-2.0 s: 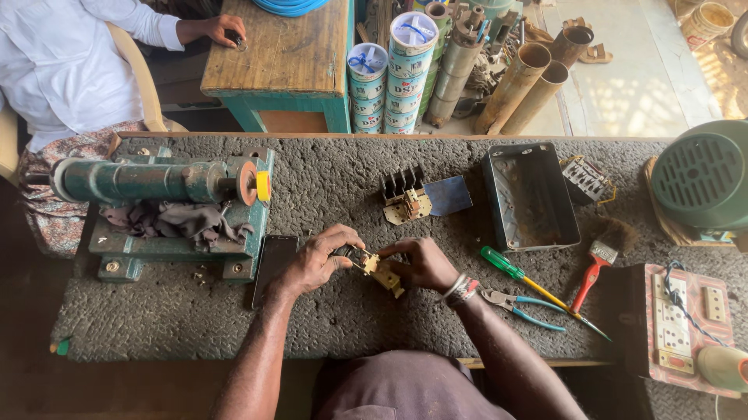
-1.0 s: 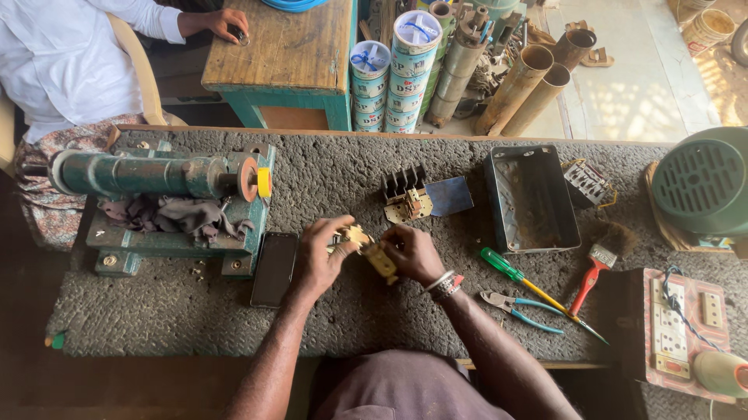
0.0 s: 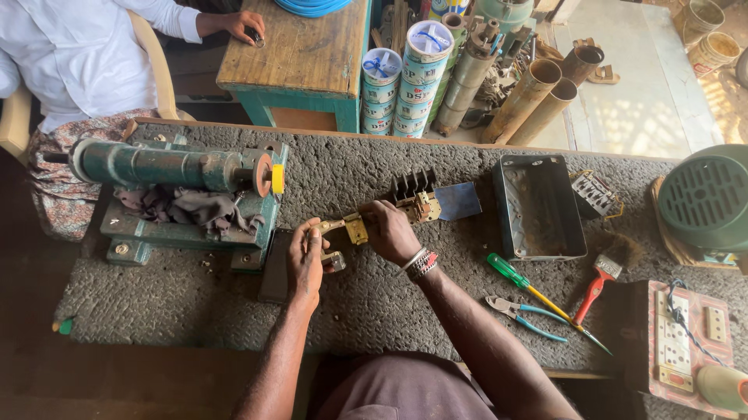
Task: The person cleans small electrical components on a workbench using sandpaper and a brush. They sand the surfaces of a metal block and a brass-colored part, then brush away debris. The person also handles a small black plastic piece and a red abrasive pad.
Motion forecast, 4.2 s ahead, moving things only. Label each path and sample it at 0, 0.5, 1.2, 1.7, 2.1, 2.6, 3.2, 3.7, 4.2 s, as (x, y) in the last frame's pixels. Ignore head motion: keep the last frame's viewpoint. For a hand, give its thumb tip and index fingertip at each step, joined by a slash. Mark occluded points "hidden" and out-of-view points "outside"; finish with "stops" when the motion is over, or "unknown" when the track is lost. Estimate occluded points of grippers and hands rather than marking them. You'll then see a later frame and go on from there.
brass plate with two prongs: (355, 229) (354, 222) (354, 222) (354, 222) (354, 222) (355, 232) (328, 202) (327, 207) hidden
cream contact carrier with black terminal block: (328, 245) (349, 248) (361, 247) (363, 259) (357, 260) (333, 238) (320, 217) (293, 239) (337, 262)
small metal bar: (332, 224) (352, 237) (370, 234) (375, 239) (364, 236) hidden hidden (291, 208) hidden
left hand: (313, 230)/(319, 222) (339, 240)/(341, 228) (362, 245)/(354, 222) (355, 238)/(361, 235) (346, 236)/(369, 230) (325, 218)/(329, 215) (319, 193)/(309, 176) (287, 229)/(283, 210) (329, 262)/(318, 243)
right hand: (368, 217)/(362, 210) (364, 248)/(360, 232) (379, 248)/(374, 225) (393, 232)/(372, 232) (375, 240)/(376, 242) (367, 224)/(373, 224) (353, 215)/(353, 200) (338, 203)/(332, 196) (302, 197)/(297, 201)

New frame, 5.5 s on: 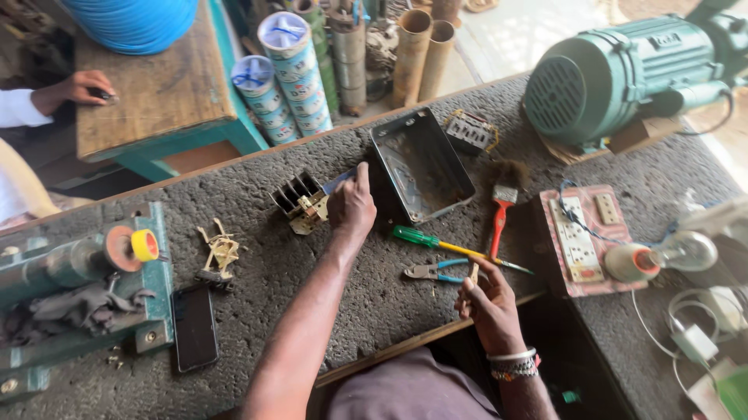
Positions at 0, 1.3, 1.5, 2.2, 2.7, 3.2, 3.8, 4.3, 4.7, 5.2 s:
small metal bar: (473, 275) (347, 284) (330, 285) (328, 242) hidden hidden hidden (337, 263) stops
red sandpaper square with blue backing: (342, 182) (302, 264) (307, 260) (308, 261) (323, 268) (326, 265) (331, 267) (328, 262) stops
left hand: (364, 188)/(359, 161) (301, 280)/(304, 272) (297, 278)/(302, 266) (304, 288)/(308, 281) (313, 294)/(314, 286) (333, 295)/(317, 279) (338, 292)/(320, 277) (338, 298)/(321, 285) (330, 294)/(318, 288) (332, 298)/(319, 290)
right hand: (468, 282)/(470, 258) (328, 275)/(318, 249) (337, 283)/(322, 261) (337, 282)/(331, 261) (331, 282)/(310, 258) (344, 271)/(325, 270) (346, 275)/(328, 271) (345, 274)/(328, 269) (333, 268)/(306, 255) (346, 270)/(325, 268)

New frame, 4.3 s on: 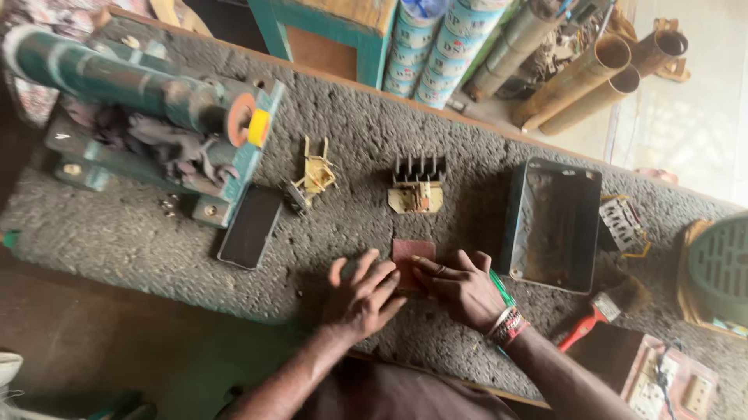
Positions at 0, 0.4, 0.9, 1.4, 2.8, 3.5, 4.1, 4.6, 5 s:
small metal bar: (421, 267) (422, 268) (424, 269) hidden hidden hidden hidden (426, 275) (447, 279)
red sandpaper square with blue backing: (413, 261) (409, 259) (411, 264) (417, 279) (421, 278) (408, 273) (414, 276) (412, 276) (414, 282)
left hand: (401, 300)/(392, 276) (397, 292)/(389, 279) (398, 299)/(391, 283) (404, 305)/(402, 294) (405, 306)/(399, 296) (398, 299)/(396, 290) (401, 300)/(395, 291) (398, 298)/(394, 292) (400, 307)/(394, 303)
right hand: (422, 283)/(408, 266) (417, 272)/(399, 243) (425, 280)/(408, 265) (427, 301)/(413, 276) (431, 291)/(409, 268) (412, 296)/(404, 261) (416, 286)/(405, 256) (414, 285)/(404, 270) (419, 278)/(396, 256)

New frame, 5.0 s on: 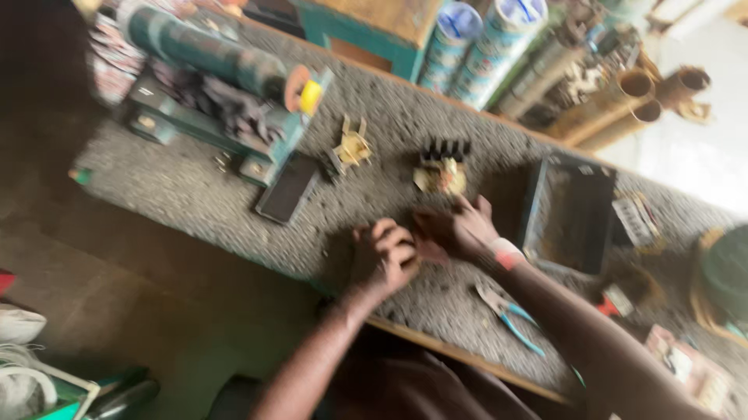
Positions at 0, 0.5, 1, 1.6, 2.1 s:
small metal bar: (461, 239) (490, 238) (537, 290) (479, 266) (443, 251)
red sandpaper square with blue backing: (430, 239) (438, 242) (455, 233) (447, 243) (450, 228)
left hand: (415, 262)/(409, 257) (432, 257)/(423, 247) (444, 231)/(441, 229) (434, 233)/(440, 223) (429, 229)/(431, 223)
right hand: (434, 243)/(416, 220) (526, 238)/(498, 224) (570, 288)/(541, 273) (445, 254)/(456, 225) (440, 260)/(440, 234)

